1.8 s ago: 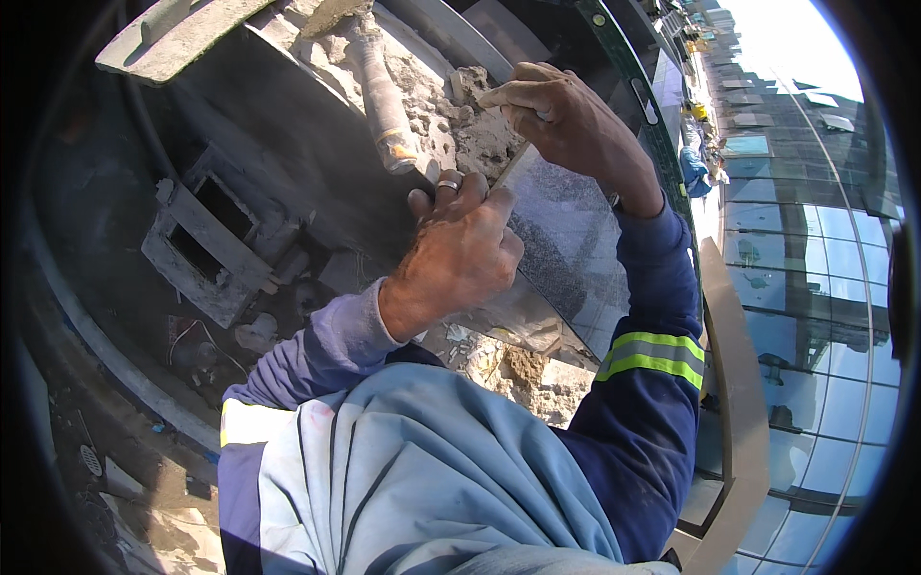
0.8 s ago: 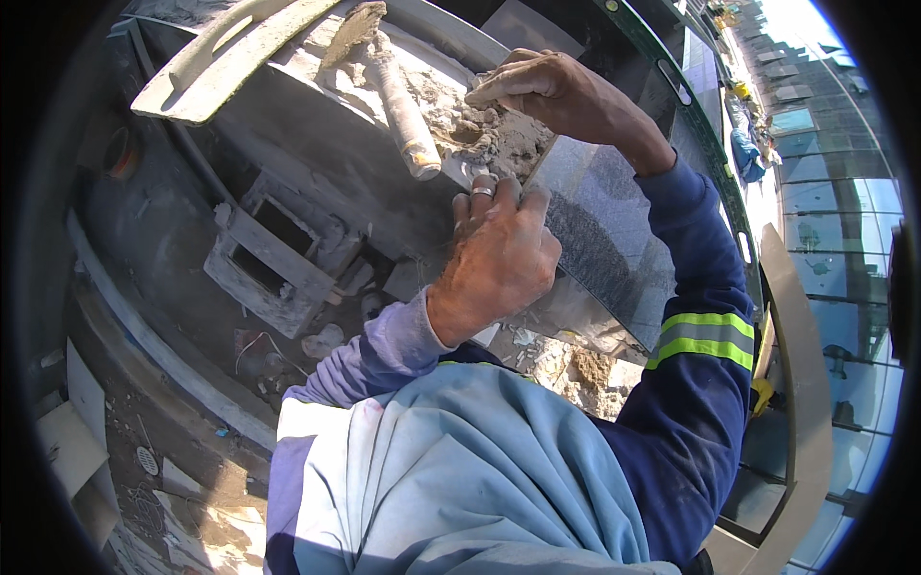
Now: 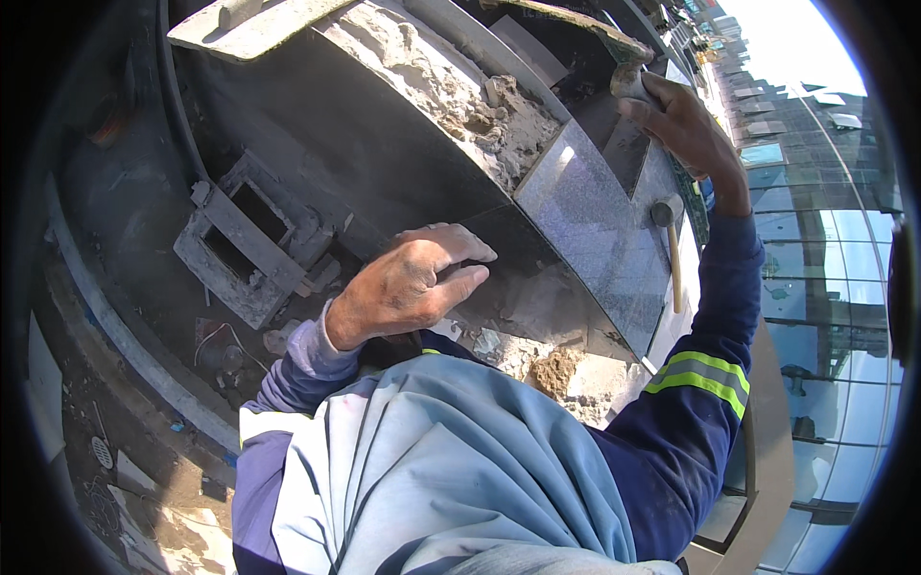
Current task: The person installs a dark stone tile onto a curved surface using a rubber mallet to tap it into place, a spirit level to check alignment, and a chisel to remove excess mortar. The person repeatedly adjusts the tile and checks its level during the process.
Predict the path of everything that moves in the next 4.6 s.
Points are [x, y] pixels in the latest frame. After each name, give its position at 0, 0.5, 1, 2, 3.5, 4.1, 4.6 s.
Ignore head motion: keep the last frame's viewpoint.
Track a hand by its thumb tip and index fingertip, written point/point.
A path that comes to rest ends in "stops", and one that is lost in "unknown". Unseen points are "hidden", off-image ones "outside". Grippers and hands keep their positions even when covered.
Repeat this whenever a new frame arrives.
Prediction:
mortar trowel with wooden handle: [612, 49] [617, 151] [639, 181] [636, 152] [399, 69] hidden hidden
left hand: [473, 269]/[484, 252] [358, 128]/[374, 121] [324, 158]/[338, 153] [291, 202]/[303, 198] [243, 267]/[255, 261] [317, 404]/[315, 407] [381, 471]/[391, 472]
right hand: [620, 108]/[635, 111] [634, 205]/[651, 185] [670, 233]/[681, 211] [665, 204]/[680, 189] [405, 72]/[438, 91] [304, 102]/[312, 95] [380, 319]/[383, 306]

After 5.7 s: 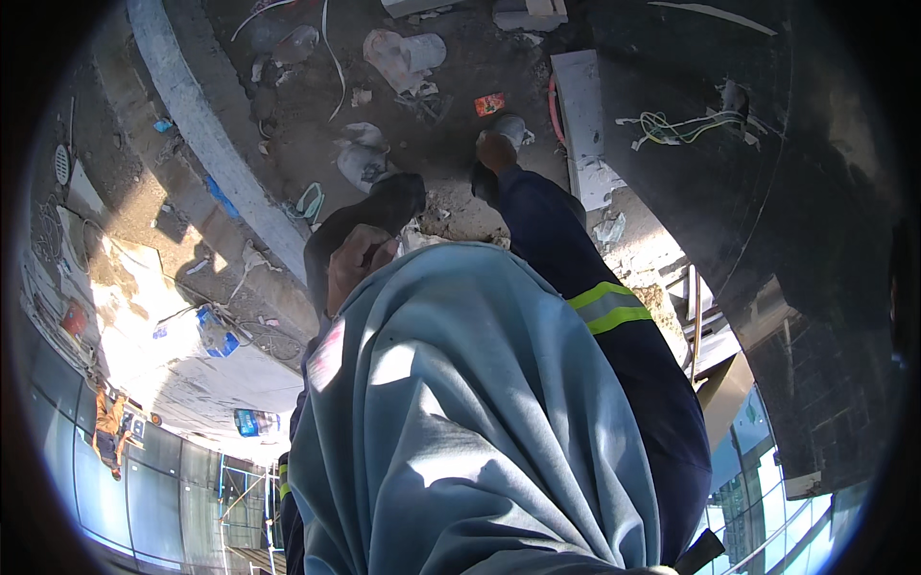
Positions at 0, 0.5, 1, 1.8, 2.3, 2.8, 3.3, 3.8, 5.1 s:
left hand: [391, 241]/[385, 239] [411, 222]/[404, 220] [415, 209]/[405, 202] unknown
right hand: [478, 149]/[481, 143] [511, 68]/[531, 70] [477, 98]/[480, 100] unknown

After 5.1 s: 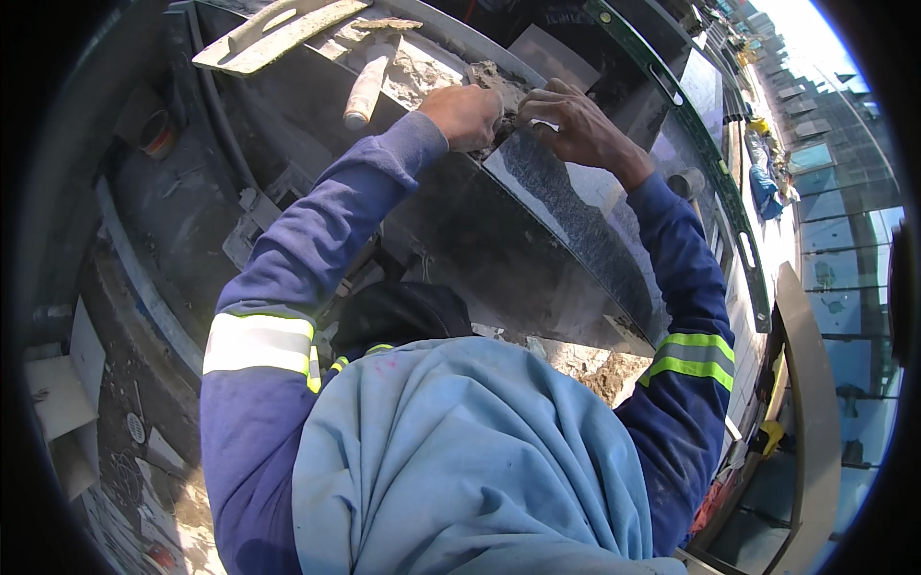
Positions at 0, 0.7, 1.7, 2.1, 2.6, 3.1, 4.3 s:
right hand: [543, 128]/[521, 125] [539, 127]/[520, 125] [556, 134]/[536, 128] [584, 121]/[569, 114] [547, 126]/[521, 120] [537, 121]/[516, 122] [541, 121]/[521, 120]

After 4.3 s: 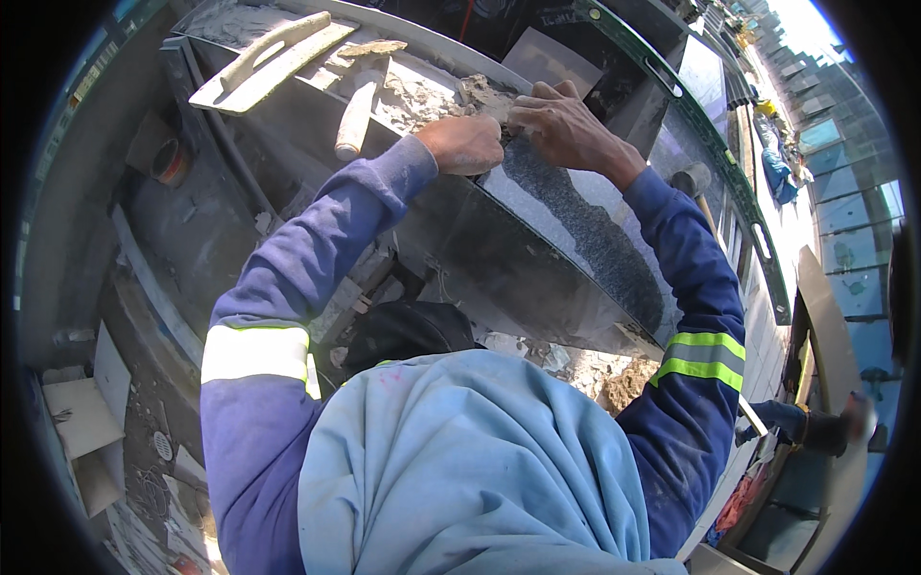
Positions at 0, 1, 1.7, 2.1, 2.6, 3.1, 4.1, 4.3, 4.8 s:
rubber mallet with wooden handle: [701, 201] [701, 201] [697, 199] [707, 312] [705, 309] [685, 303] [689, 272] [677, 281] [687, 272]
left hand: [481, 158]/[471, 161] [554, 157]/[528, 160] [628, 253]/[649, 233] [626, 255]/[646, 237] [634, 265]/[650, 238] [635, 270]/[646, 243] [493, 163]/[473, 164] [467, 157]/[457, 153] [489, 153]/[471, 156]
right hand: [536, 129]/[516, 131] [698, 259]/[699, 257] [691, 210]/[701, 200] [701, 323]/[720, 297] [683, 326]/[714, 295] [680, 326]/[702, 293] [689, 284]/[703, 270] [650, 243]/[675, 227] [576, 229]/[574, 201]

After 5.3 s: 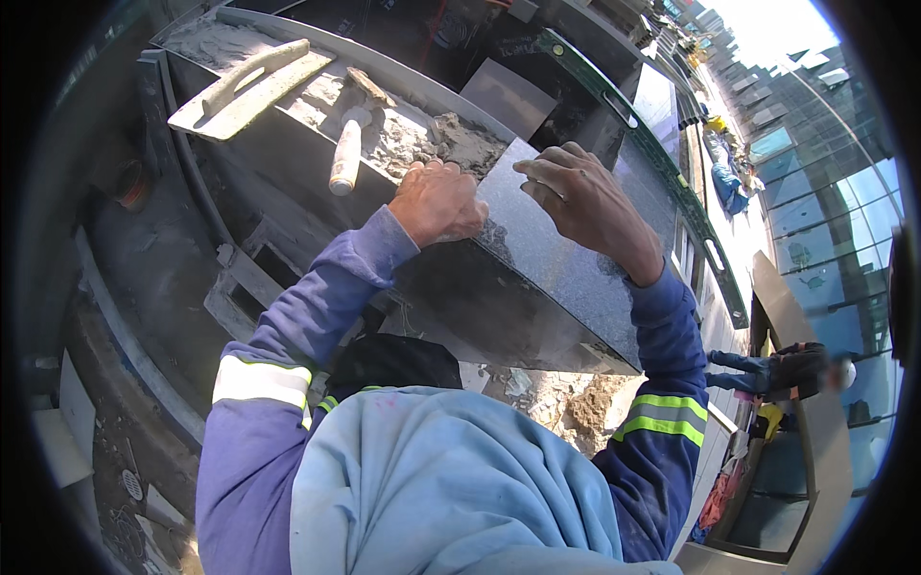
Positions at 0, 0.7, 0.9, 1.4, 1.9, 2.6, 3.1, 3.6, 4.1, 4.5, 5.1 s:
left hand: [485, 203]/[451, 197] [482, 208]/[449, 201] [480, 208]/[447, 198] [456, 184]/[444, 185] [447, 171]/[507, 181] [446, 263]/[447, 223] [449, 266]/[438, 222] [458, 252]/[443, 200] [463, 254]/[457, 206] [573, 264]/[582, 236] [581, 239]/[594, 219]
right hand: [532, 193]/[521, 170] [502, 178]/[484, 158] [519, 178]/[509, 155] [592, 192]/[596, 181] [460, 243]/[503, 159] [565, 338]/[595, 307] [567, 340]/[596, 317] [552, 309]/[577, 263] [529, 267]/[560, 238] [646, 291]/[655, 284] [635, 298]/[645, 263]

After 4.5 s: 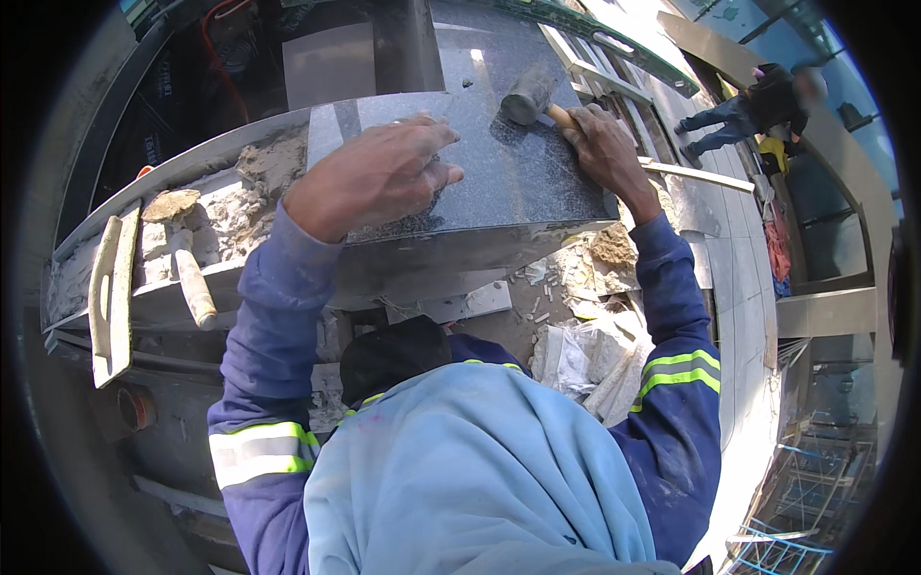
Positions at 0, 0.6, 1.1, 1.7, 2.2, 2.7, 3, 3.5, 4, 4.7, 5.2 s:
rubber mallet with wooden handle: [563, 118] [545, 129] [541, 132] [536, 76] [566, 91] [564, 94] [564, 94] [564, 94] [564, 94] [496, 39] [479, 33]
long green spirit level: [568, 17] [568, 17] [568, 17] [568, 17] [568, 17] [568, 17] [568, 17] [568, 17] [568, 17] [568, 17] [610, 29]
left hand: [456, 174]/[448, 135] [457, 133]/[457, 101] [460, 137]/[456, 100] [523, 193]/[518, 137] [552, 227]/[579, 186] [541, 260]/[579, 188] [531, 361]/[541, 304] [385, 335]/[380, 331] [363, 333]/[365, 327] [451, 315]/[452, 317] [454, 484]/[442, 468]
right hand: [565, 129]/[570, 114] [555, 149]/[538, 107] [555, 149]/[544, 109] [546, 85]/[531, 63] [611, 108]/[606, 91] [587, 170]/[603, 132] [592, 244]/[583, 229] [536, 233]/[537, 213] [553, 244]/[571, 210] [510, 56]/[510, 50] [515, 10]/[523, 1]

